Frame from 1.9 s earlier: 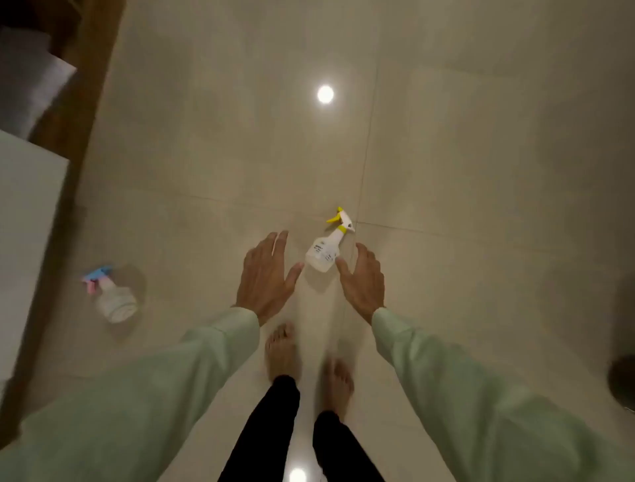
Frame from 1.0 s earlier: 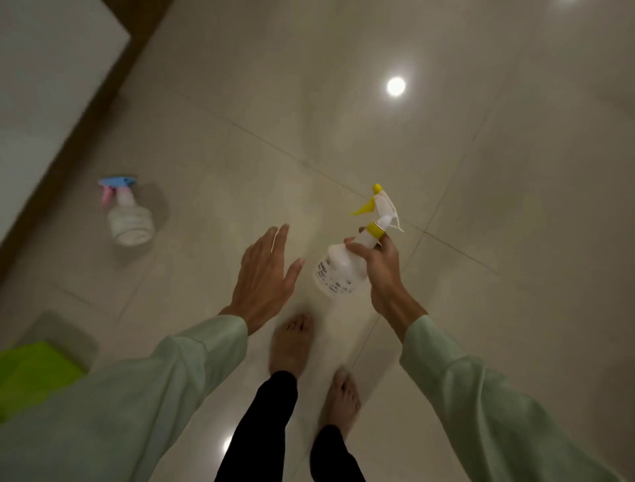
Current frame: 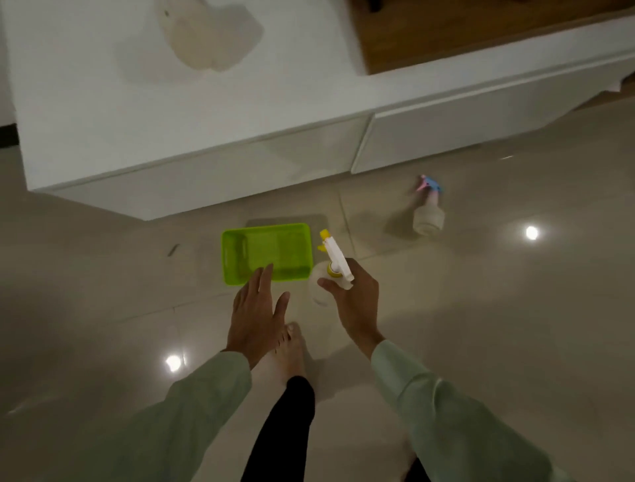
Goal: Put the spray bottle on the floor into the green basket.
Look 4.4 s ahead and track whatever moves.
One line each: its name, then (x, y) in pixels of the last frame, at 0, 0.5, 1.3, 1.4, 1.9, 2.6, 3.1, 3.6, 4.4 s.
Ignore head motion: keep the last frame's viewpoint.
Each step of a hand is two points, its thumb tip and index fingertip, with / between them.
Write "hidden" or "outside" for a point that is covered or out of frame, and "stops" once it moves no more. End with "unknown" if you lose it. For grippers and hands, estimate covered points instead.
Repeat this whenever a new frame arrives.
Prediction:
spray bottle with yellow nozzle: (327, 275) (289, 244) (290, 239) stops
spray bottle with blue and pink head: (429, 215) (429, 215) (429, 215) (429, 215) (429, 215) (422, 227) (307, 238) (245, 255) (247, 265)
left hand: (285, 292)/(267, 263) (260, 253)/(246, 235) (338, 227)/(328, 207) (367, 223)/(358, 203) (417, 212)/(407, 198) (389, 218)/(380, 203) (267, 251)/(256, 231) (207, 267)/(201, 249) (191, 275)/(186, 250)
right hand: (318, 280)/(330, 268) (287, 251)/(287, 241) (365, 228)/(375, 212) (398, 223)/(407, 211) (439, 202)/(450, 200) (421, 219)/(422, 209) (312, 238)/(316, 217) (241, 258)/(245, 251) (245, 284)/(255, 250)

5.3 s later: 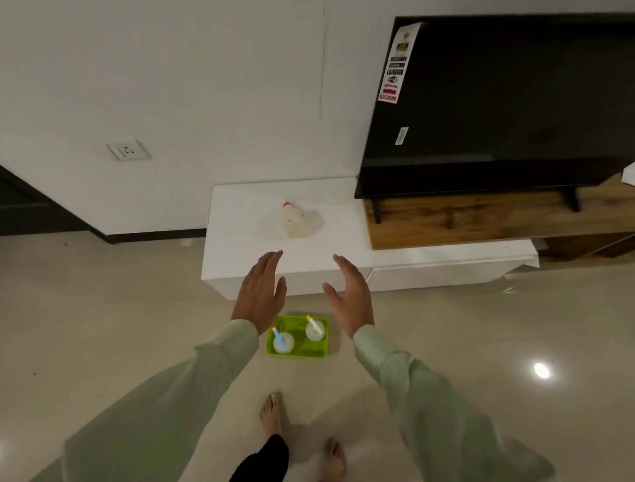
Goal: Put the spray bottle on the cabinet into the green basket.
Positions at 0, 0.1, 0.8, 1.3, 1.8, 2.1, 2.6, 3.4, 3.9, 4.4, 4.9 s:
spray bottle with blue and pink head: (283, 342) (283, 342) (283, 342) (283, 342) (283, 342) (283, 342) (283, 342) (283, 342) (279, 340) (285, 326) (285, 327)
spray bottle with red collar: (294, 220) (294, 220) (294, 220) (291, 228) (295, 253) (303, 299) (301, 338) (296, 342) stops
left hand: (280, 279)/(279, 252) (278, 268)/(277, 243) (252, 222)/(251, 210) (262, 214)/(262, 203) (265, 245)/(268, 231) (272, 293)/(276, 277) (272, 329)/(275, 315) (274, 338)/(267, 322) (279, 335)/(276, 335) (283, 321)/(281, 323) (284, 320)/(280, 323)
right hand: (327, 285)/(336, 256) (327, 273)/(335, 245) (278, 208)/(294, 199) (280, 216)/(289, 213) (294, 236)/(298, 234) (300, 292)/(305, 285) (301, 341)/(305, 336) (295, 344)/(298, 340) (292, 347)/(304, 336) (293, 342)/(299, 335) (292, 340)/(297, 338)

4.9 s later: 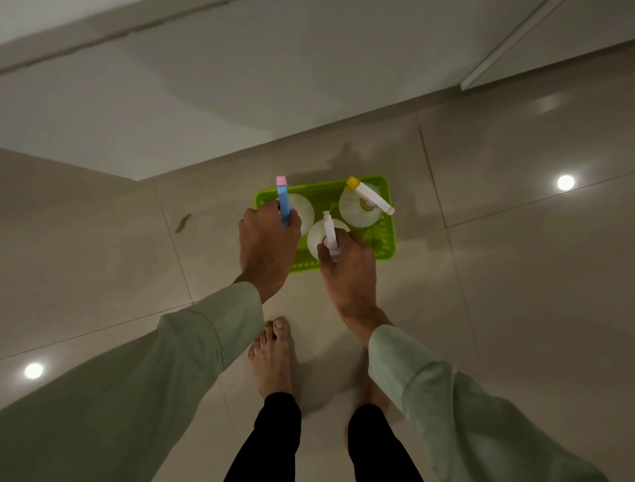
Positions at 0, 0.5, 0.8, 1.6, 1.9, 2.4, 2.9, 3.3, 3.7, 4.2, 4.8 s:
spray bottle with yellow nozzle: (361, 205) (361, 205) (361, 205) (354, 203) (357, 203) (356, 205) (356, 205) (356, 205) (356, 205) (355, 205) (394, 138)
spray bottle with blue and pink head: (294, 213) (288, 215) (287, 215) (290, 214) (288, 215) (287, 215) (287, 215) (285, 217) (285, 217) (284, 219) (174, 204)
spray bottle with red collar: (327, 240) (327, 239) (328, 241) (328, 241) (328, 241) (323, 240) (325, 241) (326, 241) (326, 241) (326, 243) (304, 271)
green plastic basket: (324, 222) (324, 222) (324, 222) (324, 222) (324, 222) (324, 222) (324, 222) (324, 222) (324, 222) (324, 227) (306, 222)
left hand: (289, 202)/(279, 210) (283, 207)/(274, 214) (281, 208)/(271, 221) (284, 204)/(275, 217) (288, 208)/(275, 222) (280, 207)/(270, 222) (281, 206)/(271, 222) (291, 233)/(252, 205) (283, 249)/(244, 216) (261, 255)/(250, 211) (141, 315)/(76, 179)
right hand: (320, 243)/(329, 235) (314, 248)/(331, 231) (354, 214)/(380, 199) (364, 195)/(374, 200) (354, 199)/(382, 187) (320, 244)/(333, 239) (317, 245)/(335, 235) (343, 254)/(371, 243) (373, 245)/(400, 220) (397, 245)/(387, 222) (492, 245)/(457, 198)

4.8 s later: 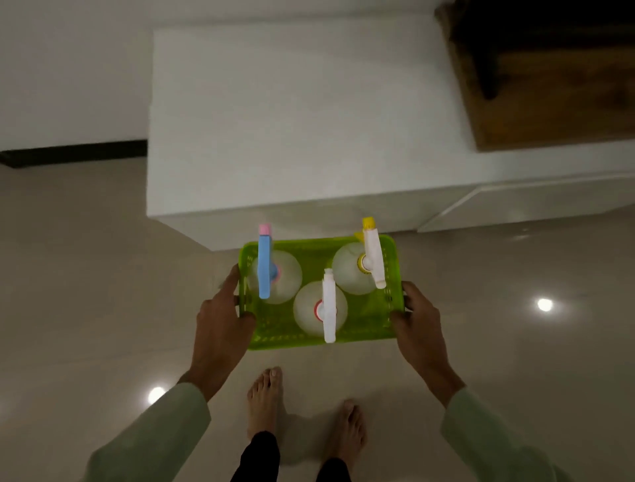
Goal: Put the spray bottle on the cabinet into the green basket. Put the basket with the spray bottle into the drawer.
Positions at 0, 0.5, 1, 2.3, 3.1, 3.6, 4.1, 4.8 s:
spray bottle with yellow nozzle: (359, 266) (341, 123) (321, 113) stops
spray bottle with blue and pink head: (275, 275) (224, 141) (230, 122) stops
spray bottle with red collar: (320, 308) (289, 175) (280, 146) (277, 135) stops
green plastic basket: (320, 292) (290, 161) (283, 140) (277, 133) stops
white cabinet drawer: (313, 219) (313, 219) (313, 219) (314, 223) (322, 224) (326, 260) (332, 310) (334, 320)
left hand: (246, 318)/(242, 260) (184, 193)/(176, 132) (195, 151)/(191, 112) (259, 238)/(275, 237) (288, 249)/(282, 214) (285, 278)/(288, 251) (294, 333)/(293, 307) (295, 338)/(294, 317)
right hand: (400, 316)/(385, 293) (396, 191)/(377, 165) (367, 157)/(353, 139) (367, 228)/(336, 226) (337, 244)/(333, 213) (345, 273)/(337, 247) (354, 328)/(346, 307) (356, 334)/(349, 317)

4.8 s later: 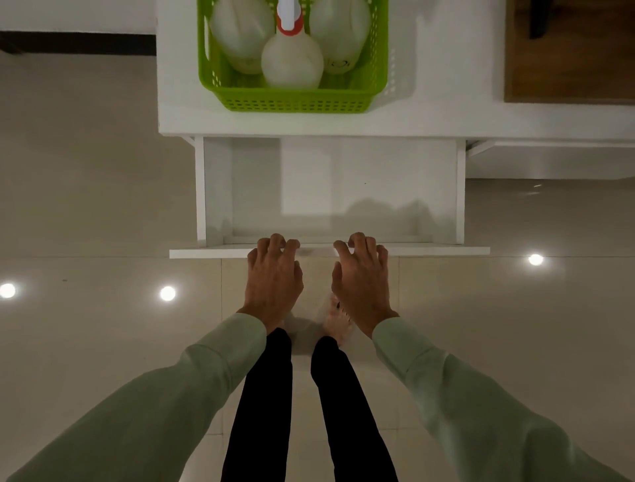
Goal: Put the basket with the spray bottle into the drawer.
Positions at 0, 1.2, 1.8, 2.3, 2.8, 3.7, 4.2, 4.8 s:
spray bottle with yellow nozzle: (339, 27) (341, 21) (364, 113) (362, 175) (357, 181) (354, 188) (354, 191) (359, 182)
spray bottle with blue and pink head: (242, 28) (240, 19) (255, 114) (277, 178) (285, 185) (297, 190) (296, 192) (303, 183)
spray bottle with red collar: (292, 55) (292, 60) (313, 159) (321, 212) (323, 214) (326, 214) (327, 216) (332, 206)
green plastic basket: (293, 48) (294, 48) (314, 140) (323, 197) (324, 203) (328, 203) (327, 204) (334, 195)
left hand: (292, 263)/(293, 244) (207, 65)/(206, 39) (214, 161)/(219, 126) (247, 219)/(251, 185) (264, 218)/(260, 191) (279, 216)/(274, 195) (284, 211)/(271, 195) (284, 213)/(276, 201)
right hand: (347, 266)/(342, 251) (380, 67)/(372, 42) (407, 162)/(394, 135) (397, 214)/(388, 191) (389, 214)/(380, 191) (374, 205)/(375, 192) (370, 204)/(376, 194) (377, 212)/(387, 195)

